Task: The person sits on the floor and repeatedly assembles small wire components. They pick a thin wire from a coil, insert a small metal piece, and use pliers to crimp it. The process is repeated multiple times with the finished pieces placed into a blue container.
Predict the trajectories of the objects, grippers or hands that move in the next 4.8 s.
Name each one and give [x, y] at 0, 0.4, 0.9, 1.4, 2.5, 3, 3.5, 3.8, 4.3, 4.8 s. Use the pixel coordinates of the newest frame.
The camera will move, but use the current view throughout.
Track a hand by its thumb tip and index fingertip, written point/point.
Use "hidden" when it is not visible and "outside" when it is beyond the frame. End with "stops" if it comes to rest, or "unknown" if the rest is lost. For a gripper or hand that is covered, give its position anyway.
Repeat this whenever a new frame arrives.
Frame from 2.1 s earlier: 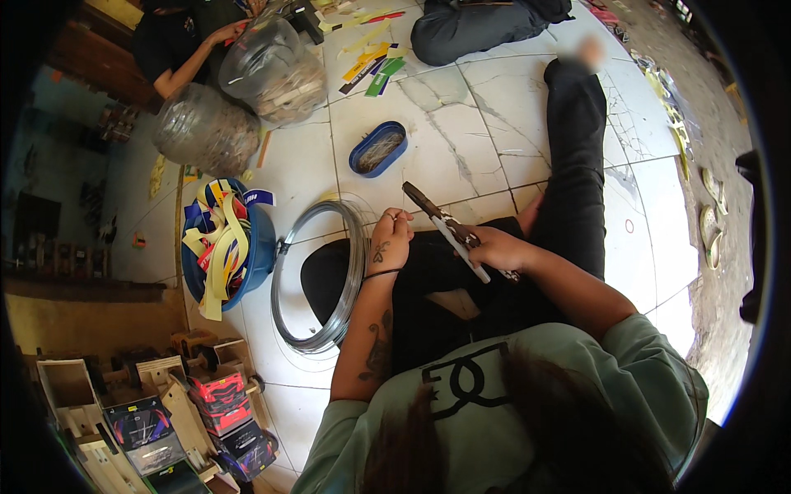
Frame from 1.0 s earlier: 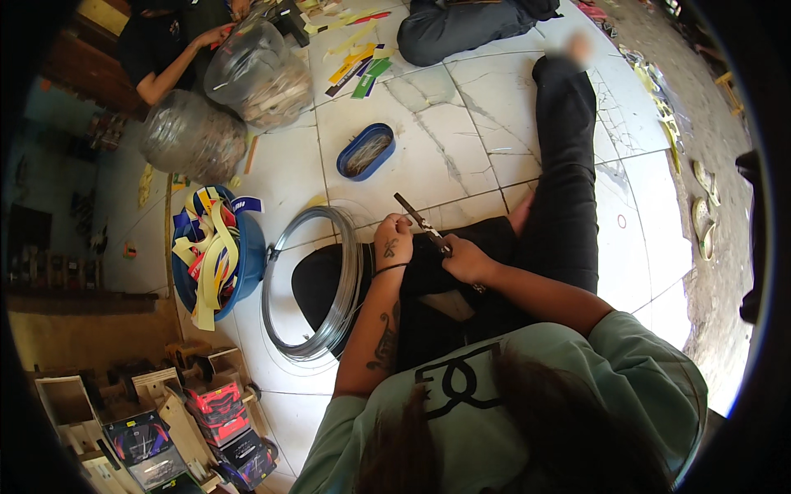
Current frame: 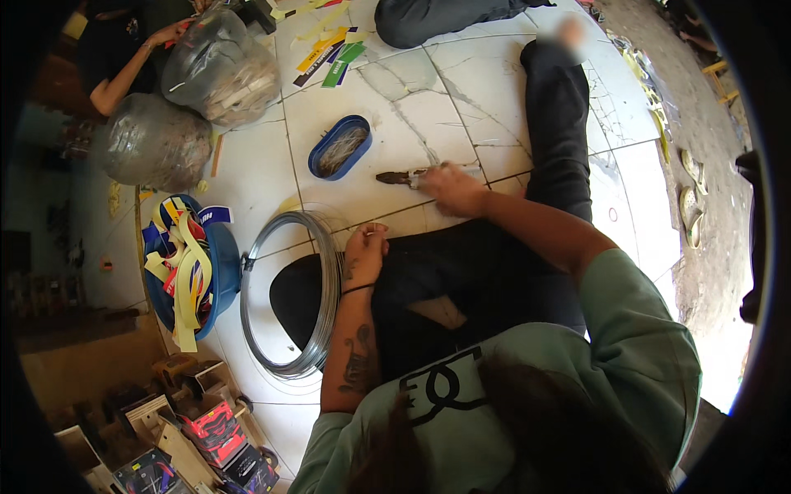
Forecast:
thin wire strands: [371, 231] [372, 229] [370, 234] [376, 237] [396, 232] [411, 228] [399, 230] [410, 229] [353, 259] [361, 289]
left hand: [380, 227]/[384, 231] [372, 222]/[380, 226] [376, 223]/[382, 229] [383, 225]/[387, 231] [396, 228]/[398, 230] [403, 228]/[402, 227] [399, 232]/[399, 230] [404, 235]/[403, 229] [310, 440]/[305, 425] outside
right hand: [437, 204]/[426, 188] [436, 230]/[436, 224] [490, 115]/[488, 113] [479, 118]/[481, 116] [406, 115]/[410, 108] [362, 122]/[355, 121] [503, 145]/[504, 140] [444, 131]/[447, 127] [333, 185]/[337, 183] [294, 200]/[304, 200]

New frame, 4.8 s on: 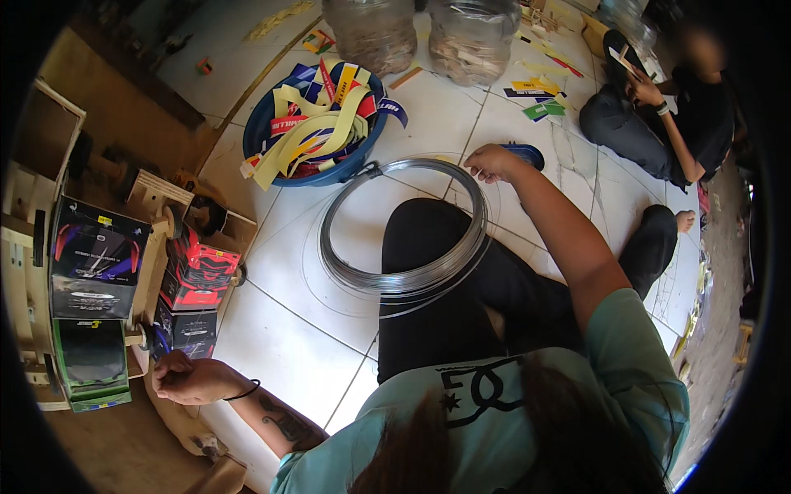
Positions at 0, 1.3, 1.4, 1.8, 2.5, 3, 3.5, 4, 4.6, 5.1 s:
thin wire strands: [476, 262] [486, 312] [483, 306] [483, 302] [532, 293] [518, 304] [523, 281] [529, 302] [526, 305] [523, 313]
left hand: [157, 386]/[165, 364] [204, 346]/[205, 322] [202, 348]/[202, 322] [203, 341]/[207, 315] [227, 333]/[230, 310] [232, 336]/[233, 317] [293, 308]/[311, 319] [304, 224]/[298, 223] [329, 201]/[329, 198] [336, 197]/[337, 196]
right hand: [463, 162]/[467, 169] [470, 173]/[470, 181] [467, 175]/[468, 182] [492, 168]/[494, 174] [554, 195]/[545, 198] [501, 139]/[510, 128] [442, 154]/[454, 165] [462, 150]/[468, 158] [487, 160]/[484, 161] [463, 173]/[470, 174]

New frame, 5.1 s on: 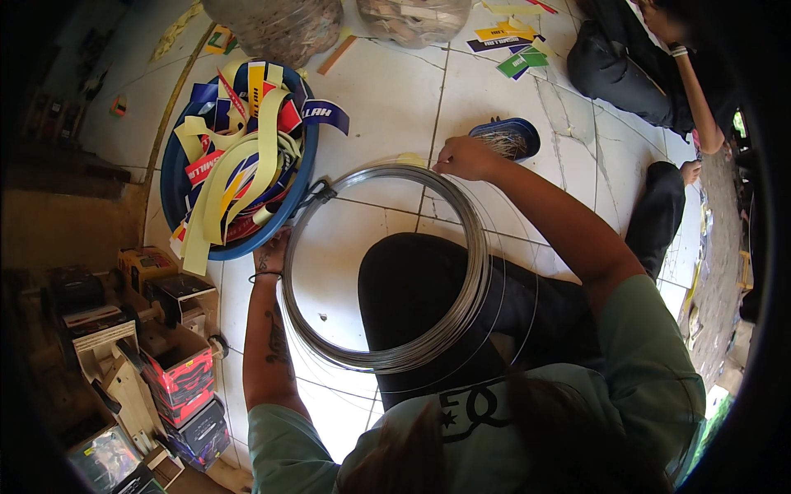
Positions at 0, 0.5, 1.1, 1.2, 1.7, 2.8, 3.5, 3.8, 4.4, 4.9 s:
thin wire strands: [531, 315] [539, 303] [600, 319] [594, 321] [560, 327] [588, 305] [480, 330] [512, 331] [515, 340] [523, 292]
left hand: [290, 231]/[291, 227] [287, 236]/[288, 232] [441, 392]/[431, 355] [505, 423]/[509, 389] [459, 454]/[456, 448] [594, 370]/[593, 365] [416, 445]/[423, 444] [421, 447]/[429, 443] [350, 433]/[348, 427] [536, 374]/[536, 370]
right hand: [437, 170]/[445, 167] [495, 154]/[501, 152] [631, 219]/[626, 226] [636, 218]/[630, 223] [592, 202]/[587, 216] [600, 279]/[596, 291] [492, 234]/[492, 239] [580, 252]/[571, 252] [574, 292]/[559, 288] [581, 289]/[571, 293]

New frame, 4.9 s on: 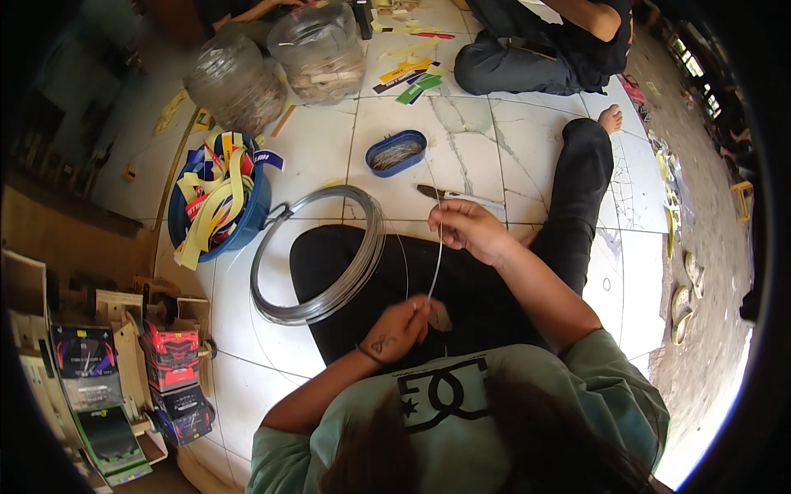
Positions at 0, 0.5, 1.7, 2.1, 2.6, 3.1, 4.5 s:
pliers with white handles: [450, 195] hidden [474, 223] [510, 209] [487, 226] [473, 223] [469, 228]
thin wire strands: [439, 262] [404, 251] [406, 275] [404, 267] [415, 285] [416, 291] [415, 298]
left hand: [429, 306]/[437, 308] [402, 232]/[413, 235] [408, 234]/[421, 239] [411, 215]/[421, 219] [433, 232]/[441, 237] [439, 235]/[448, 240] [437, 245]/[445, 252]
right hand: [435, 216]/[429, 223] [416, 177]/[416, 169] [505, 236]/[488, 209] [529, 239]/[520, 213] [497, 271]/[485, 255] [497, 265]/[482, 254] [475, 253]/[481, 260]

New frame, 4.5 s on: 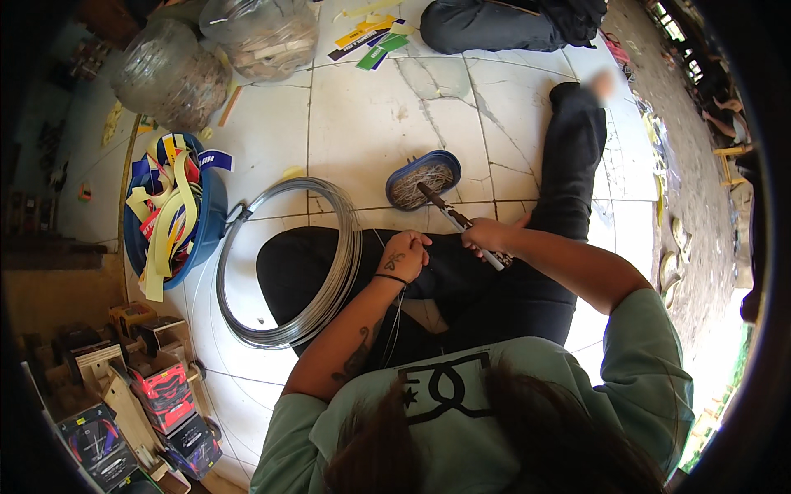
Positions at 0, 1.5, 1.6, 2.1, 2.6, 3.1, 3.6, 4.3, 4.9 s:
right hand: [462, 241]/[469, 247] [465, 251]/[465, 251] [464, 250]/[465, 250] [479, 264]/[460, 253] [469, 264]/[458, 258] [465, 247]/[464, 246] [478, 260]/[461, 251] [467, 245]/[467, 247] [478, 253]/[462, 243]

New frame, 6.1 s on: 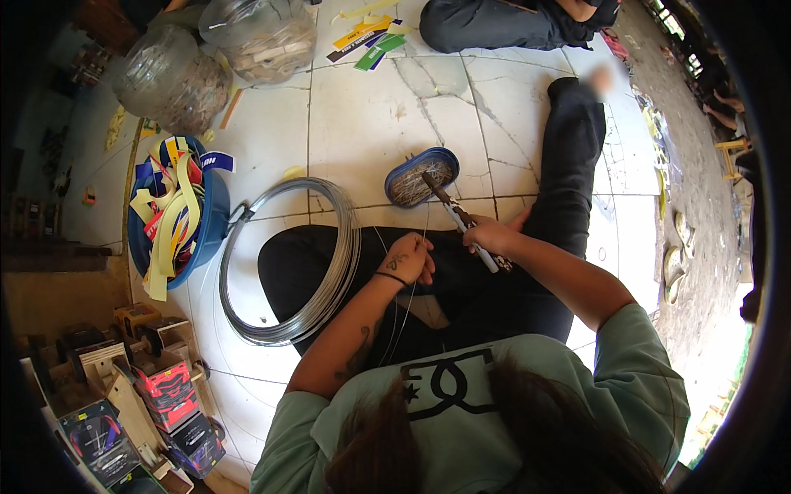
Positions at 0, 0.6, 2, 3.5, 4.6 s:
thin wire strands: [410, 296] [399, 298] [394, 299] [402, 293] [401, 293]
left hand: [424, 239]/[431, 249] [418, 233]/[426, 243] [417, 230]/[424, 238] [422, 227]/[427, 238] [422, 217]/[429, 226]

